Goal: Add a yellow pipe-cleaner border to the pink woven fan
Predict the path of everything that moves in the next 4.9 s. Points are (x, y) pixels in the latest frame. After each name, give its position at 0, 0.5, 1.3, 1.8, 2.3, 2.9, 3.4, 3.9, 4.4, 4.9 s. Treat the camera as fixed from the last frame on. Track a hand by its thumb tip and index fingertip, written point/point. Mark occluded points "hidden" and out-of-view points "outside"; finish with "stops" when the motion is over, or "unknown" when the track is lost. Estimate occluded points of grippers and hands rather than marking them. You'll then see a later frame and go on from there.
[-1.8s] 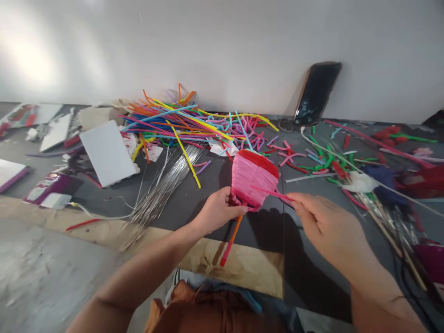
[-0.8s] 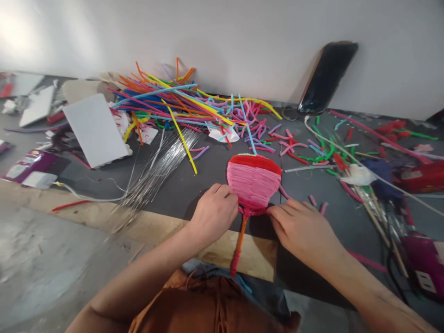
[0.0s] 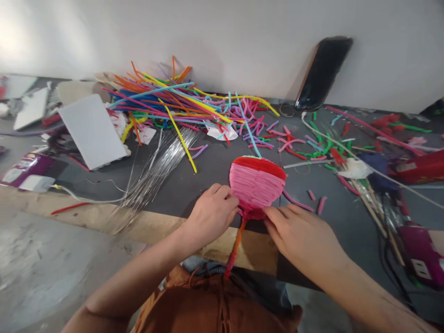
pink and red woven fan: (256, 187) (255, 188) (265, 188) (260, 187) (256, 187) (255, 199) (257, 197) (255, 185) stops
dark pink pipe cleaner: (262, 214) (256, 217) (257, 219) (251, 218) (239, 217) (264, 235) (275, 229) (272, 209) (270, 210) (267, 210)
left hand: (237, 207)/(235, 210) (233, 209)/(234, 211) (249, 211)/(250, 205) (250, 213)/(246, 205) (242, 215)/(244, 210) (226, 217)/(225, 216) (228, 219)/(239, 217) (235, 212)/(242, 210) (238, 207)/(243, 205) (238, 204)/(241, 204)
right hand: (274, 220)/(271, 225) (264, 219)/(263, 224) (265, 222)/(262, 226) (259, 222)/(255, 221) (246, 216)/(243, 220) (291, 222)/(283, 214) (290, 243)/(284, 220) (283, 207)/(277, 206) (276, 211)/(269, 210) (272, 210)/(266, 212)

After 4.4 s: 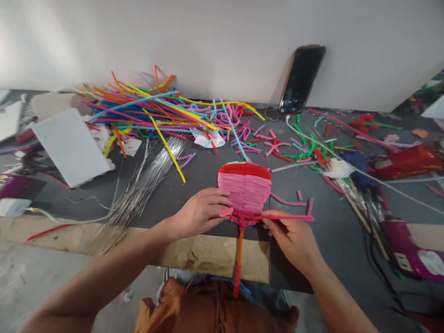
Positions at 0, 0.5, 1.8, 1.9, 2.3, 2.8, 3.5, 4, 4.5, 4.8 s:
dark pink pipe cleaner: (261, 217) (258, 218) (256, 218) (254, 217) (248, 207) (250, 202) (258, 213) (262, 218) (263, 214) (260, 213)
left hand: (229, 217)/(234, 214) (229, 214)/(232, 214) (234, 217)/(238, 216) (235, 215)/(236, 217) (237, 211)/(231, 218) (241, 207)/(238, 211) (237, 196)/(231, 204) (228, 199)/(229, 190) (241, 218)/(247, 217) (238, 211)/(239, 213)
right hand: (267, 218)/(260, 217) (263, 217)/(257, 219) (261, 218)/(257, 218) (260, 217)/(256, 218) (256, 210)/(255, 213) (248, 208)/(247, 207) (259, 214)/(256, 216) (270, 222)/(266, 225) (266, 216)/(259, 216) (249, 216)/(245, 213)

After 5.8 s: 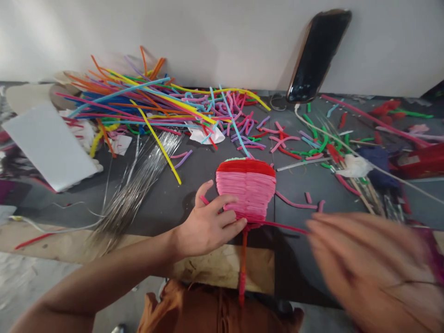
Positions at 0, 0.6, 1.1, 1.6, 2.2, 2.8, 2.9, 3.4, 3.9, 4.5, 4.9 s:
dark pink pipe cleaner: (264, 223) (249, 221) (247, 224) (245, 222) (251, 222) (253, 221) (253, 221) (254, 222) (246, 220) (246, 218) (251, 222)
left hand: (230, 221)/(244, 224) (231, 222)/(242, 223) (223, 218)/(232, 220) (234, 279)/(253, 262) (234, 240)/(247, 228) (235, 239)/(249, 225) (236, 238)/(248, 225) (235, 236)/(248, 224) (230, 238)/(242, 224) (228, 231)/(242, 219) (209, 240)/(211, 236)
right hand: (310, 241)/(305, 221) (265, 228)/(255, 223) (266, 228)/(256, 222) (267, 229)/(255, 225) (277, 228)/(259, 221) (281, 226)/(261, 223) (281, 226)/(262, 224) (277, 227)/(260, 217) (264, 232)/(249, 220) (269, 228)/(251, 215) (251, 260)/(264, 262)

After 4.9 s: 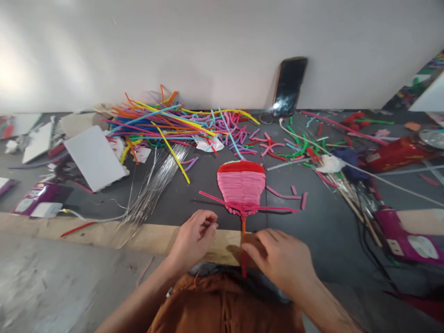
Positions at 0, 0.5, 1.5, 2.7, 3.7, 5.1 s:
pink and red woven fan: (241, 187) (231, 196) (222, 155) (242, 149) (250, 152) (249, 152)
dark pink pipe cleaner: (247, 210) (238, 216) (229, 186) (237, 181) (241, 188) (238, 186)
left hand: (213, 223)/(215, 221) (235, 223)/(239, 222) (232, 183)/(233, 183) (223, 175)/(220, 177) (222, 179)/(224, 182) (225, 178)/(224, 176)
right hand: (248, 239)/(259, 242) (241, 250)/(244, 261) (244, 182)/(243, 186) (250, 180)/(250, 179) (243, 184)/(244, 185) (243, 182)/(244, 185)

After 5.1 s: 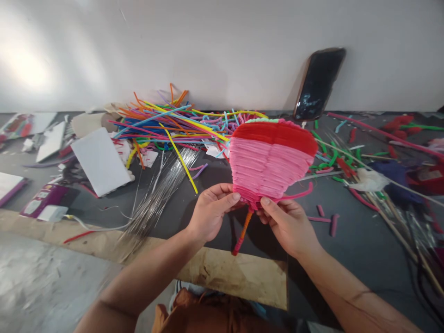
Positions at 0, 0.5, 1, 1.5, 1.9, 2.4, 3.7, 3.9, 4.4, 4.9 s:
pink and red woven fan: (269, 163) (272, 162) (216, 193) (257, 173) (260, 168) (264, 166) (268, 168) (271, 168) stops
dark pink pipe cleaner: (253, 201) (254, 201) (217, 229) (228, 208) (236, 195) (234, 197) (234, 193) stops
left hand: (241, 195)/(239, 191) (240, 193)/(238, 187) (240, 197)/(251, 204) (246, 213)/(250, 212) (254, 206)/(255, 210) (256, 216)/(249, 214) (251, 206)/(246, 207) (254, 208)/(249, 208) (256, 212)/(253, 211) (259, 217)/(255, 211)
right hand: (262, 200)/(262, 203) (263, 205)/(259, 206) (258, 208)/(255, 192) (265, 209)/(262, 204) (270, 200)/(271, 199) (264, 204)/(266, 197) (261, 208)/(262, 200) (258, 209)/(258, 202) (258, 208)/(259, 208) (259, 207)/(259, 210)

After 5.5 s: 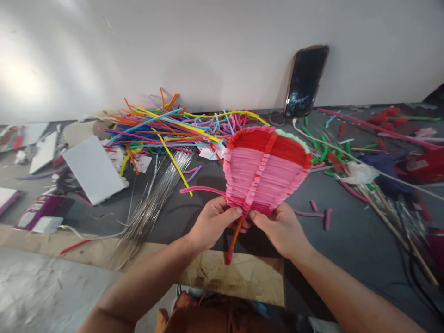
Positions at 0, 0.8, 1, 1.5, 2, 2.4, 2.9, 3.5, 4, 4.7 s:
dark pink pipe cleaner: (227, 196) (223, 197) (222, 198) (228, 192) (229, 190) (228, 191) (224, 189) (226, 186) (231, 188) (231, 189)
left hand: (246, 209)/(243, 212) (239, 211)/(238, 209) (238, 214)/(238, 209) (242, 206)/(239, 203) (239, 206)/(237, 202) (240, 205)/(236, 202) (240, 209)/(239, 207) (241, 204)/(236, 201) (243, 207)/(238, 206) (248, 217)/(243, 215)
right hand: (247, 211)/(250, 215) (244, 215)/(247, 215) (243, 217)/(245, 217) (249, 209)/(252, 208) (252, 209)/(256, 209) (250, 211)/(253, 211) (246, 215)/(251, 210) (251, 208)/(255, 200) (256, 206)/(260, 199) (256, 207)/(260, 198)

